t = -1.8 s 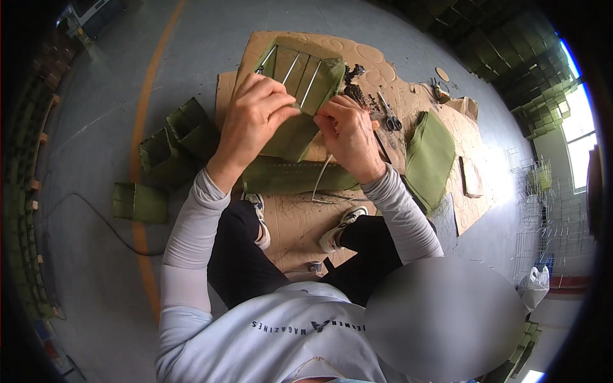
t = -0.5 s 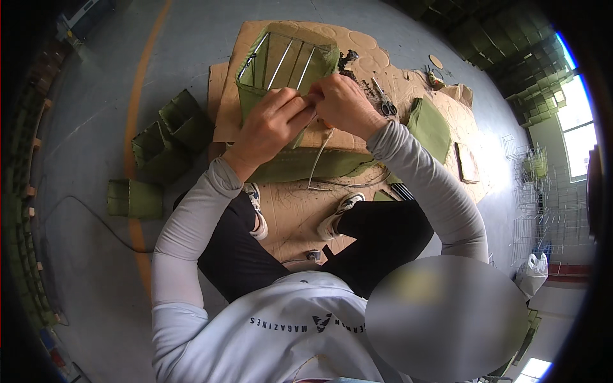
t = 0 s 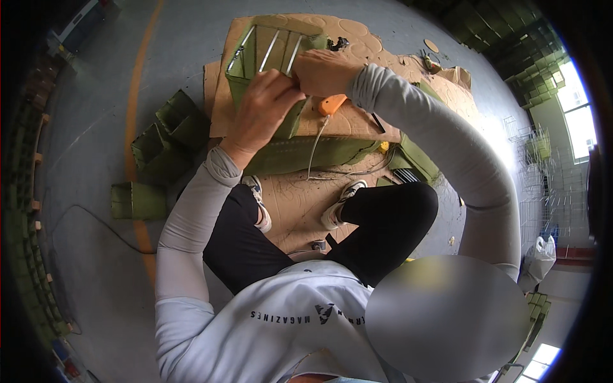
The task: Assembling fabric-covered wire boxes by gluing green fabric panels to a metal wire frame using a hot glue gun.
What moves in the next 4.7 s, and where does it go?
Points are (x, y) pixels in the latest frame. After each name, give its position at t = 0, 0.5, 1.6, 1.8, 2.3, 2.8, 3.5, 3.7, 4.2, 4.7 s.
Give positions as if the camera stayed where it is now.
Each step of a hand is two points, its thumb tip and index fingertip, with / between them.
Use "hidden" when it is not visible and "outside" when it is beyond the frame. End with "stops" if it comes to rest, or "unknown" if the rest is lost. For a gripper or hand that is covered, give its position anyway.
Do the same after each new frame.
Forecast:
orange hot glue gun: (333, 100) (333, 100) (333, 100) (333, 100) (333, 100) (333, 100) (333, 100) (333, 100) (357, 52) (353, 3)
left hand: (295, 102)/(301, 93) (294, 86)/(295, 79) (280, 86)/(279, 80) (287, 88)/(288, 84) (266, 100)/(272, 85) (277, 91)/(280, 86) (288, 102)/(288, 85) (294, 103)/(291, 88) (289, 102)/(283, 90) (272, 97)/(267, 80)
right hand: (301, 89)/(306, 85) (304, 105)/(302, 85) (309, 90)/(305, 88) (301, 91)/(306, 87) (299, 108)/(294, 87) (297, 90)/(297, 86) (344, 80)/(342, 67) (355, 97)/(355, 101) (339, 83)/(337, 83) (389, 88)/(381, 66)

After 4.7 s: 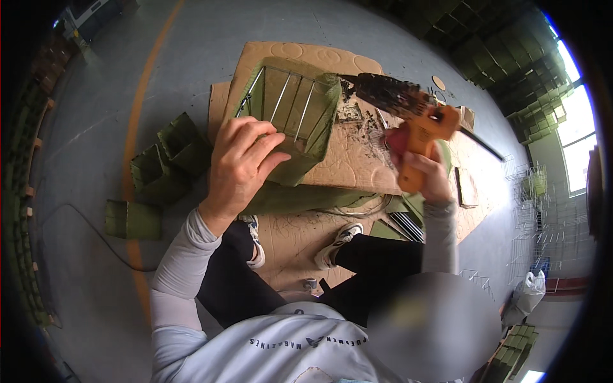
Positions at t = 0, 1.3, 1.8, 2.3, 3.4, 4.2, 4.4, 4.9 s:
orange hot glue gun: (412, 115) (369, 150) (394, 158) (369, 174) (350, 176) (345, 163) (328, 171) (380, 155)
right hand: (404, 155)/(399, 127) (426, 200)/(412, 148) (424, 209)/(423, 159) (402, 209)/(392, 186) (394, 218)/(396, 173) (408, 174)/(408, 156) (395, 183)/(411, 179) (431, 178)/(422, 142)

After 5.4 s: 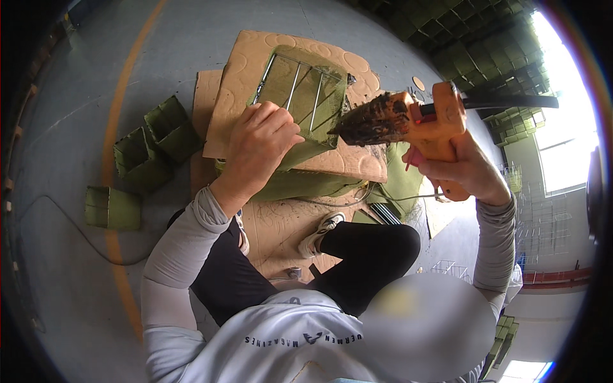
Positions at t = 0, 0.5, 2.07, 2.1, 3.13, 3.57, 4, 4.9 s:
green fabric-covered wire box: (298, 105) (299, 105) (291, 117) (292, 117) (289, 113) (277, 123) (284, 123) (283, 129)
orange hot glue gun: (412, 123) (399, 140) (388, 142) (388, 143) (388, 170) (424, 157) (370, 125) (364, 112)
left hand: (300, 140)/(294, 136) (301, 142)/(294, 138) (311, 159)/(307, 153) (310, 159)/(307, 153) (301, 150)/(303, 141) (277, 154)/(267, 129) (265, 127)/(255, 113) (273, 159)/(273, 120)
right hand: (418, 167)/(413, 147) (406, 182)/(403, 156) (386, 186)/(396, 178) (384, 188)/(393, 175) (380, 215)/(386, 189) (409, 195)/(411, 157) (366, 124)/(359, 124) (296, 172)/(296, 158)

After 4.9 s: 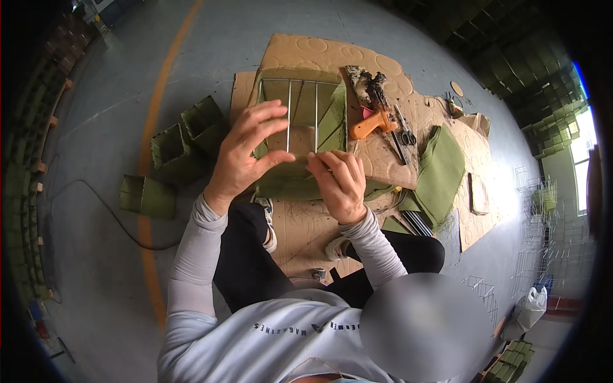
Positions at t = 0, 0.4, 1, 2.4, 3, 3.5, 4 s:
green fabric-covered wire box: (299, 129) (299, 126) (303, 123) (305, 111) (308, 111) (298, 114) (312, 111)
left hand: (289, 158)/(286, 120) (290, 169)/(295, 158) (274, 156)/(275, 141) (302, 136)/(307, 125) (303, 123)/(305, 117) (299, 124)/(297, 121) (299, 131)/(298, 130)
right hand: (314, 172)/(312, 158) (319, 169)/(316, 155) (309, 177)/(306, 148) (322, 121)/(320, 116) (318, 120)/(318, 117) (319, 129)/(316, 123) (364, 126)/(361, 111)

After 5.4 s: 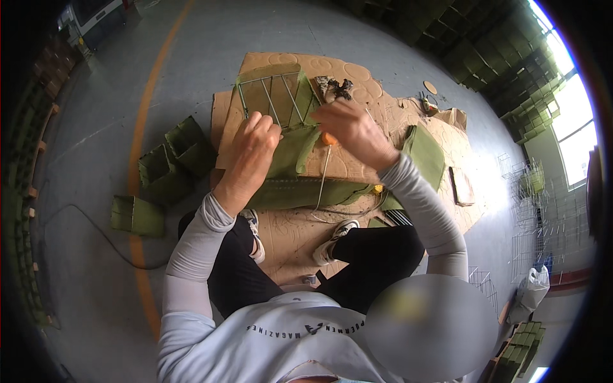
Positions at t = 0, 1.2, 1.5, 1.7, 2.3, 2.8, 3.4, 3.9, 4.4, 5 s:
green fabric-covered wire box: (280, 119) (276, 114) (285, 110) (286, 110) (285, 106) (290, 111) (285, 112) (290, 113) (292, 117) (297, 118)
left hand: (276, 137)/(274, 135) (275, 136)/(273, 135) (283, 114)/(280, 113) (251, 134)/(254, 127) (274, 133)/(276, 116) (290, 135)/(287, 125) (287, 128)/(282, 123) (286, 134)/(291, 125) (302, 139)/(302, 134) (292, 128)/(298, 122)
right hand: (323, 129)/(315, 117) (303, 134)/(293, 122) (317, 121)/(307, 109) (317, 137)/(305, 120) (300, 137)/(291, 121) (317, 140)/(306, 124) (295, 147)/(298, 135) (310, 142)/(309, 134) (309, 147)/(313, 141) (308, 143)/(317, 143)

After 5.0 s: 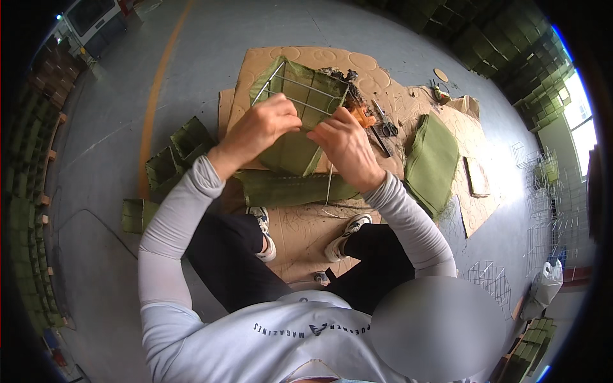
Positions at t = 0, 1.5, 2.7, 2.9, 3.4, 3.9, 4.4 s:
green fabric-covered wire box: (296, 113) (294, 114) (297, 127) (298, 126) (304, 126) (284, 119) (284, 119)
left hand: (292, 124)/(298, 118) (297, 140)/(303, 129) (315, 160)/(314, 156) (317, 163)/(317, 158) (317, 169)/(317, 164) (309, 149)/(302, 145) (306, 135)/(302, 127)
right hand: (309, 139)/(319, 138) (313, 147)/(321, 141) (331, 147)/(342, 160) (336, 150)/(342, 167) (341, 142)/(347, 158) (331, 156)/(329, 139) (313, 141)/(318, 135)

